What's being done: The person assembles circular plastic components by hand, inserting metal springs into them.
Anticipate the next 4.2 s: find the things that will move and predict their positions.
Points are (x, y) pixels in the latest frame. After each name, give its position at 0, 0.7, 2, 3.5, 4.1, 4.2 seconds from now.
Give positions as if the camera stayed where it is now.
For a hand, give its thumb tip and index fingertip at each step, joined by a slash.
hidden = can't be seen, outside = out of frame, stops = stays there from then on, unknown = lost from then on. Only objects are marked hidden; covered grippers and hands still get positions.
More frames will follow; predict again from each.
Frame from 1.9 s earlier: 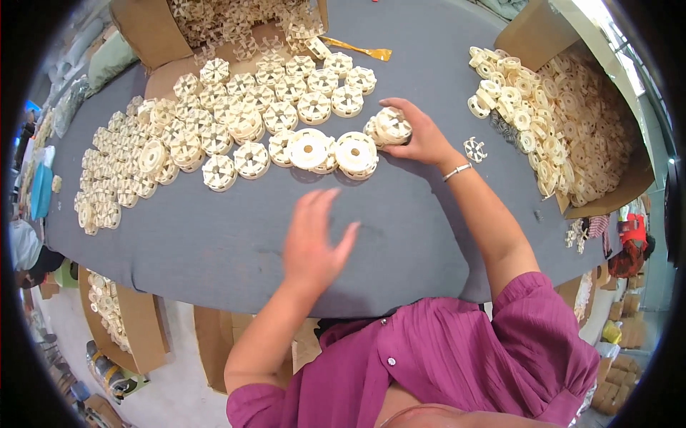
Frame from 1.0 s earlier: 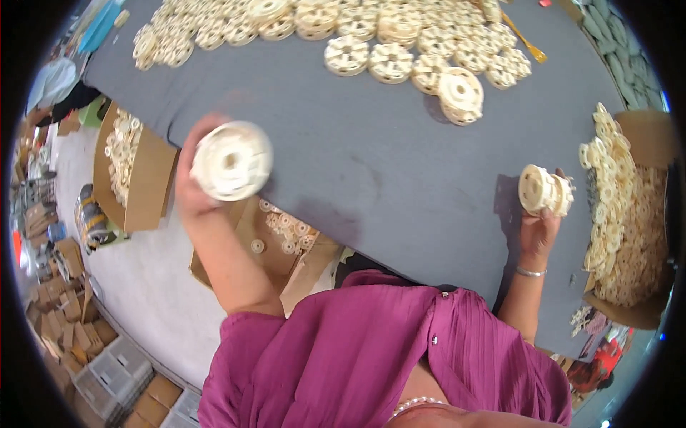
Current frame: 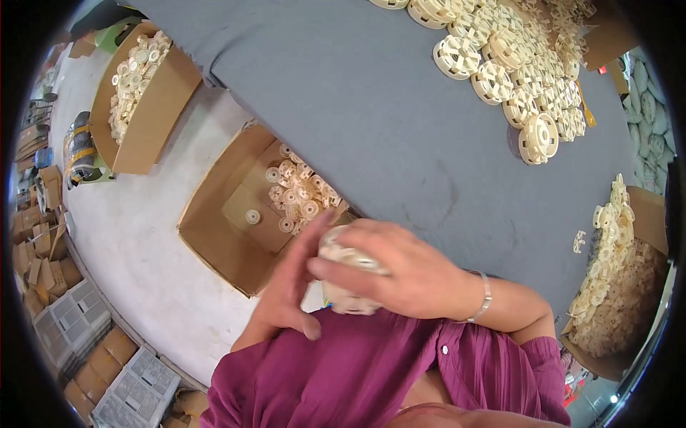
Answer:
stack of cream plastic wheels: (538, 137) (538, 137) (545, 166) hidden hidden hidden
stack of cream plastic wheels: (564, 128) (564, 128) (575, 147) (250, 213) hidden hidden
left hand: (330, 297)/(326, 223) (305, 193)/(305, 194) (522, 181)/(550, 158) (240, 218)/(252, 190) (266, 183)/(262, 183) (260, 179)/(255, 181)
right hand: (359, 287)/(326, 268) (566, 148)/(584, 126) (562, 152)/(579, 136) (391, 228)/(386, 187) (563, 70)/(564, 70) (561, 67)/(562, 67)

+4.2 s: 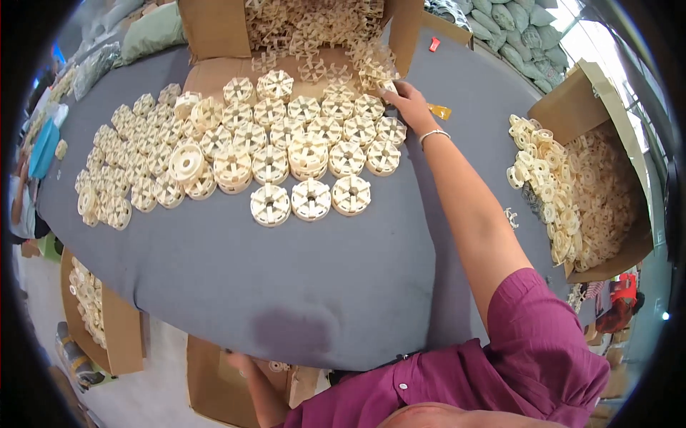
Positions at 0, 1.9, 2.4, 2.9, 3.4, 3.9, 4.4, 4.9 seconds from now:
stack of cream plastic wheels: (389, 90) (428, 268) (296, 384) (260, 350) hidden hidden hidden hidden
cream plastic wheel: (350, 195) (350, 195) (350, 195) (350, 195) (350, 195) (350, 195) (324, 170) (334, 179)
stack of cream plastic wheels: hidden hidden hidden (357, 154) (386, 136) (324, 135) (395, 152) (421, 204)
left hand: (231, 340)/(229, 342) (244, 339)/(228, 346) (234, 372)/(241, 347) (259, 352)/(258, 347) (223, 338)/(213, 341) (313, 213)/(281, 182) (330, 186)/(307, 151) (337, 196)/(314, 161)
right hand: (389, 93)/(393, 88) (436, 286)/(433, 209) (323, 385)/(278, 379) (363, 204)/(365, 169) (378, 146)/(394, 128) (315, 160)/(335, 112) (397, 165)/(402, 127) (426, 218)/(425, 178)

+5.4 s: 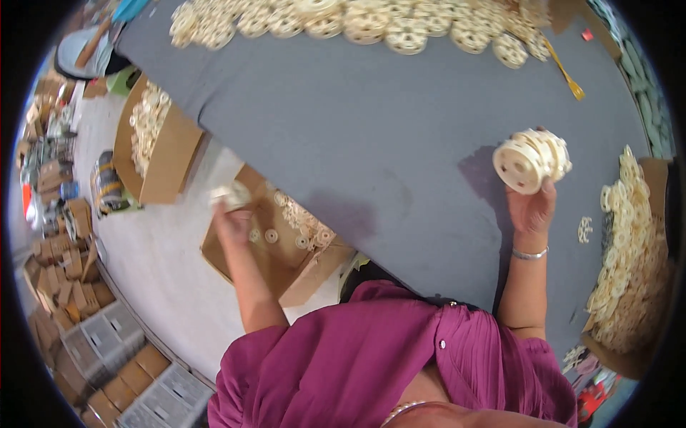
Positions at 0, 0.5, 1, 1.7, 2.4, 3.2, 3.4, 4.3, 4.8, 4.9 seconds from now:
stack of cream plastic wheels: (532, 160) (457, 194) (258, 237) hidden hidden hidden hidden hidden hidden hidden
stack of cream plastic wheels: hidden hidden hidden (188, 20) (216, 30) (431, 136) (439, 143) (286, 109) hidden hidden
stack of cream plastic wheels: hidden hidden hidden hidden hidden (504, 177) (499, 186) (504, 202) (526, 208) (520, 210)
cream plastic wheel: hidden hidden hidden hidden (241, 78) (424, 225) stops
left hand: (221, 201)/(226, 189) (287, 197)/(279, 198) (245, 239)/(258, 221) (162, 130)/(143, 130) (223, 21)/(213, 19) (426, 129)/(407, 95) (426, 159)/(439, 109) (298, 128)/(265, 79) (320, 217)/(301, 219) (315, 218)/(297, 221)
right hand: (546, 179)/(533, 132) (453, 230)/(478, 144) (357, 202)/(343, 164) (481, 20)/(485, 7) (387, 3)/outside (505, 188)/(510, 156) (491, 206)/(504, 172) (491, 217)/(515, 178) (518, 218)/(537, 185) (512, 222)/(534, 185)

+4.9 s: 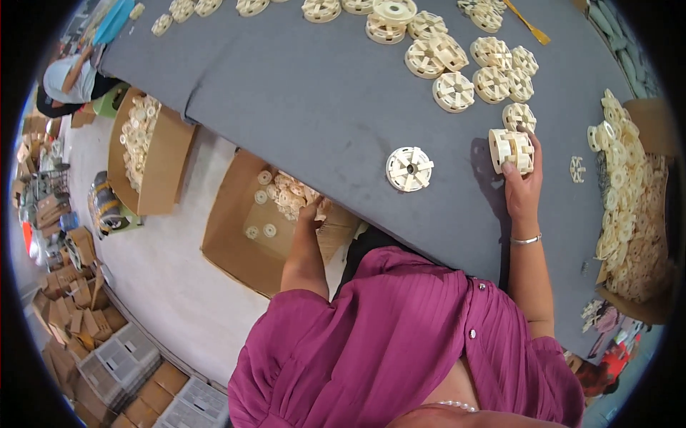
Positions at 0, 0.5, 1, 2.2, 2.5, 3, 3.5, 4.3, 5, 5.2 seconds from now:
stack of cream plastic wheels: (511, 152) (312, 219) hidden hidden hidden hidden hidden hidden hidden hidden
cream plastic wheel: (409, 168) (409, 168) (409, 168) (472, 107) (251, 146) hidden hidden hidden hidden hidden
stack of cream plastic wheels: (519, 118) (519, 118) (547, 119) (512, 130) (516, 142) (461, 165) (281, 214) hidden hidden hidden
cream plastic wheel: (490, 53) (490, 53) (490, 53) (490, 53) (490, 53) (490, 53) (490, 53) (504, 129) (431, 143) (415, 83)
cream spoked plastic insert: hidden hidden hidden hidden hidden hidden hidden (529, 117) (561, 148) (560, 146)
left hand: (319, 199)/(302, 204) (309, 230)/(303, 195) (326, 219)/(325, 224) (463, 127)/(466, 89) (273, 162)/(248, 139) (314, 186)/(298, 186) (274, 217)/(280, 197) (277, 169)/(252, 143) (449, 169)/(444, 122) (441, 100)/(429, 58)
right hand: (505, 162)/(522, 128) (362, 240)/(343, 208) (524, 115)/(547, 102) (508, 147)/(525, 108) (513, 160)/(524, 116) (449, 195)/(469, 123) (388, 167)/(364, 132) (527, 149)/(529, 103) (546, 154)/(566, 139) (533, 104)/(553, 83)

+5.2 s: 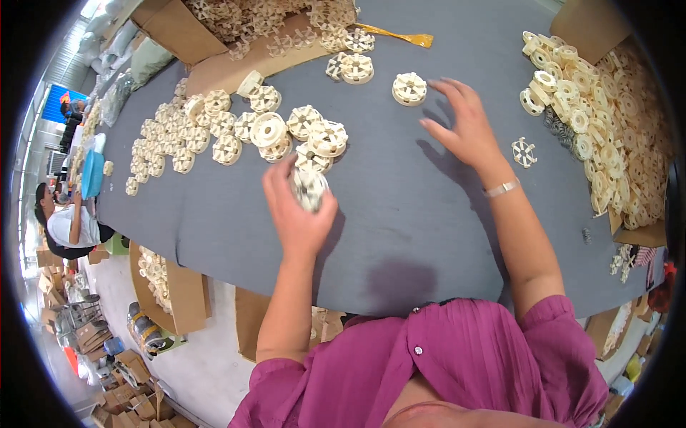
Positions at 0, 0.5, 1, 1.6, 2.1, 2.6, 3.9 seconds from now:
cream plastic wheel: (308, 188) (256, 154) (229, 134) hidden hidden hidden hidden
cream plastic wheel: (408, 89) (332, 136) (344, 140) (334, 131) (266, 330) hidden hidden
stack of cream plastic wheels: (356, 68) (356, 68) (356, 68) (356, 68) (356, 68) (356, 69) (279, 119)
stack of cream plastic wheels: hidden hidden hidden hidden hidden (253, 125) (235, 128)
left hand: (332, 193)/(301, 165) (290, 157)/(256, 135) (244, 151)/(220, 123) (309, 288)/(301, 297) (255, 317)/(248, 289) (306, 294)/(306, 297) (248, 129)/(221, 121)
right hand: (430, 124)/(438, 87) (332, 154)/(328, 112) (337, 163)/(341, 115) (339, 143)/(344, 102) (296, 335)/(253, 313) (357, 83)/(378, 48) (276, 141)/(289, 96)

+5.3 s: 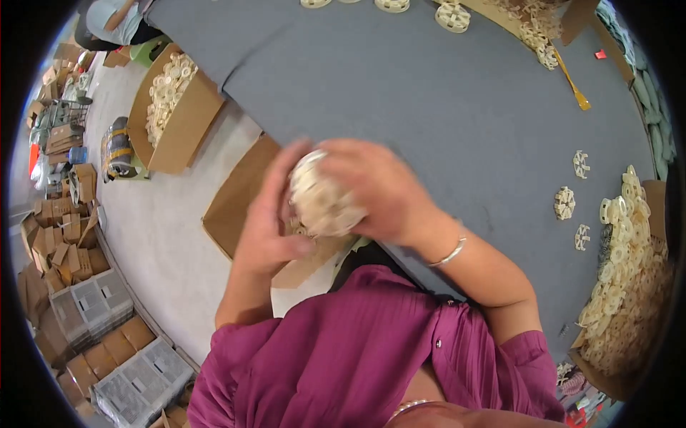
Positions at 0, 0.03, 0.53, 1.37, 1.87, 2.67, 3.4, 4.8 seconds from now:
stack of cream plastic wheels: hidden hidden hidden outside (409, 80) (437, 145) (233, 169) hidden
stack of cream plastic wheels: hidden hidden outside outside (501, 96) (542, 160) (443, 248) hidden
cream plastic wheel: hidden hidden hidden hidden (497, 170) (497, 170) (497, 170) (464, 112)
left hand: (284, 175)/(285, 139) (293, 192)/(289, 146) (313, 218)/(312, 223) outside (421, 109)/(417, 72) (438, 171)/(432, 121) (247, 171)/(240, 158) (319, 230)/(310, 237)
right hand: (348, 207)/(345, 149) (333, 212)/(319, 159) (463, 101)/(473, 83) outside (473, 118)/(481, 96) (497, 149)/(527, 129) (422, 272)/(459, 198) (453, 134)/(482, 100)

